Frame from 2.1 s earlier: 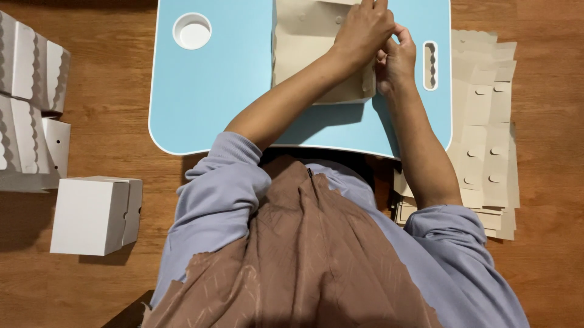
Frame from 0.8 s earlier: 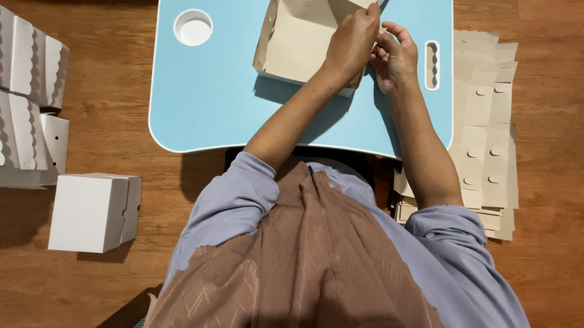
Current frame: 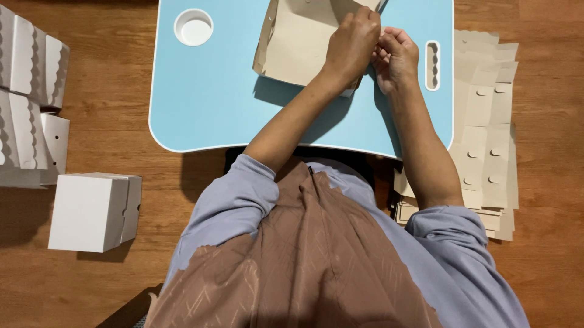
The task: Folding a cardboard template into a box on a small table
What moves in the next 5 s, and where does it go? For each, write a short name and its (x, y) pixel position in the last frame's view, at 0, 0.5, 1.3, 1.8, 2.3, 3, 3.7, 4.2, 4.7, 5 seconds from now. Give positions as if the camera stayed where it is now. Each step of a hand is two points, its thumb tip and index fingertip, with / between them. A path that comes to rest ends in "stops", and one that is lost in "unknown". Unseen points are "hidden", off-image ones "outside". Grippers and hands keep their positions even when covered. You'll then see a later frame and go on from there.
white and beige cardboard box: (316, 42) (316, 42) (317, 46) (317, 47) (318, 47) (322, 47) (327, 47) stops
left hand: (366, 33)/(370, 27) (366, 36)/(369, 31) (375, 41)/(372, 39) (369, 42)/(373, 7) (266, 8)/(255, 9) (271, 19)/(270, 15) (267, 18)/(263, 29) (266, 21)/(262, 31) (266, 21)/(266, 27) (270, 25)/(267, 32)
right hand: (379, 35)/(385, 30) (378, 33)/(383, 31) (376, 29)/(375, 32) (368, 31)/(369, 33) (368, 32)/(368, 32) (376, 29)/(372, 28) (383, 24)/(382, 18) unknown

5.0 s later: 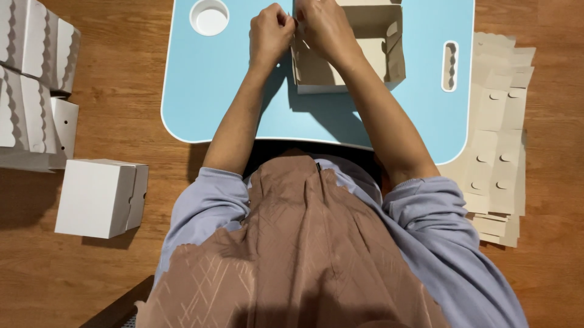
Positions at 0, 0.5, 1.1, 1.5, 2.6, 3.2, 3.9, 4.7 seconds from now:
left hand: (286, 21)/(284, 28) (289, 24)/(293, 20) (294, 23)/(292, 17) (297, 19)/(293, 14) (308, 25)/(296, 17) (311, 21)/(301, 13) (310, 20)/(300, 14) (312, 21)/(305, 14)
right hand: (310, 24)/(306, 21) (328, 29)/(313, 24) (333, 28)/(315, 15) (334, 27)/(319, 10) (319, 29)/(324, 36) (329, 30)/(323, 29) (324, 26)/(323, 32) (320, 17)/(323, 33)

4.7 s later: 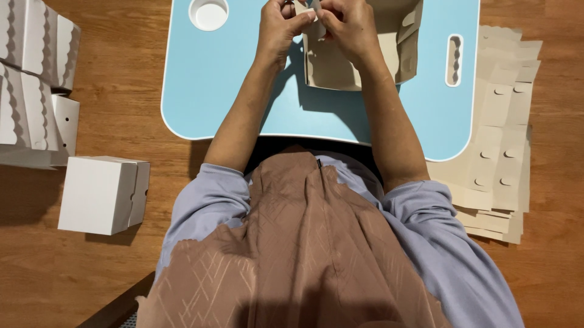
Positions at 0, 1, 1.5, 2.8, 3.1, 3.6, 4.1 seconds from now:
white and beige cardboard box: (360, 41) (358, 38) (360, 39) (344, 46) (347, 48) (354, 49) (347, 53)
left hand: (313, 15)/(306, 8) (312, 15)/(304, 5) (299, 11)/(302, 7) outside outside outside (301, 10)/(299, 6)
right hand: (321, 11)/(324, 27) (312, 14)/(315, 23) (320, 10)/(310, 17) unknown

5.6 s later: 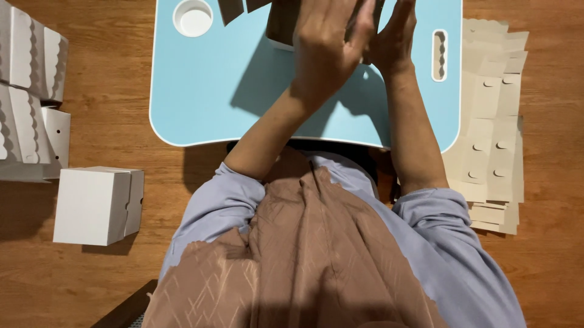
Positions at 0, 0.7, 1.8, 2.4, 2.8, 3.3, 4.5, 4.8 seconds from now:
white and beige cardboard box: (319, 23) (310, 38) (303, 43) (300, 41) (294, 41) (296, 41) (335, 40) (335, 38)
left hand: (369, 2)/outside (361, 13)/outside (357, 15)/(356, 8) (355, 21)/(353, 30) (356, 17)/(353, 6) (351, 24)/outside (302, 11)/outside (310, 22)/outside
right hand: (363, 6)/outside (388, 8)/(384, 7) (372, 7)/(383, 23) (366, 7)/(374, 19) (360, 8)/(372, 13) (358, 12)/(367, 8) outside/(424, 3) (306, 55)/(320, 37)

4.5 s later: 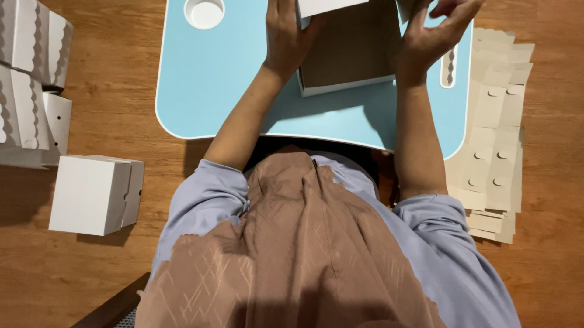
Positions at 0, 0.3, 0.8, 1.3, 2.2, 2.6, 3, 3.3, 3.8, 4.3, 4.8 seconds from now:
white and beige cardboard box: (349, 38) (350, 36) (350, 36) (343, 34) (340, 31) (338, 32) (340, 36) (351, 36) (354, 32) (351, 32) (346, 32)
left hand: (318, 8)/outside (326, 18)/outside (316, 26)/outside (292, 23)/outside (312, 41)/outside (307, 19)/outside (295, 4)/(293, 4) (304, 9)/(301, 5) (311, 17)/(311, 13) stops
right hand: outside/(441, 6) (320, 51)/(335, 34) (309, 39)/(318, 10) (322, 27)/(322, 5) (302, 44)/(316, 15) outside/(343, 21) (338, 0)/(345, 12) (324, 11)/(326, 18) (326, 13)/(333, 27) (329, 16)/(333, 30) (328, 21)/(328, 20)

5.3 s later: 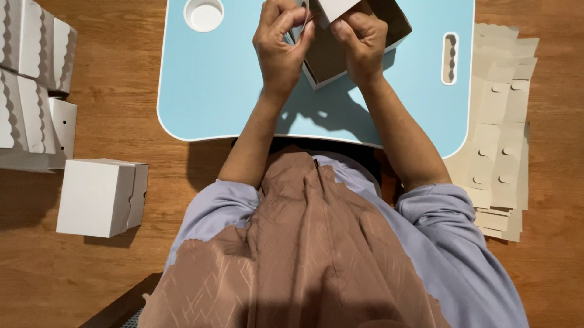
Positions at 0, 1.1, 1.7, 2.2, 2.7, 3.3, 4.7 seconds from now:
white and beige cardboard box: (345, 33) (346, 34) (344, 35) (346, 34) (350, 34) (353, 36) (352, 43)
left hand: (310, 19)/(312, 18) (309, 20)/(310, 22) (308, 23)/(308, 24) (309, 26)/(310, 28) (313, 33)/(304, 28) (320, 28)/(311, 31) (325, 34)/(322, 35)
right hand: (336, 21)/(344, 41) (320, 29)/(325, 19) (327, 29)/(330, 26) (329, 23)/(328, 18) (337, 23)/(335, 20) (333, 18)/(332, 14) (339, 32)/(337, 16)

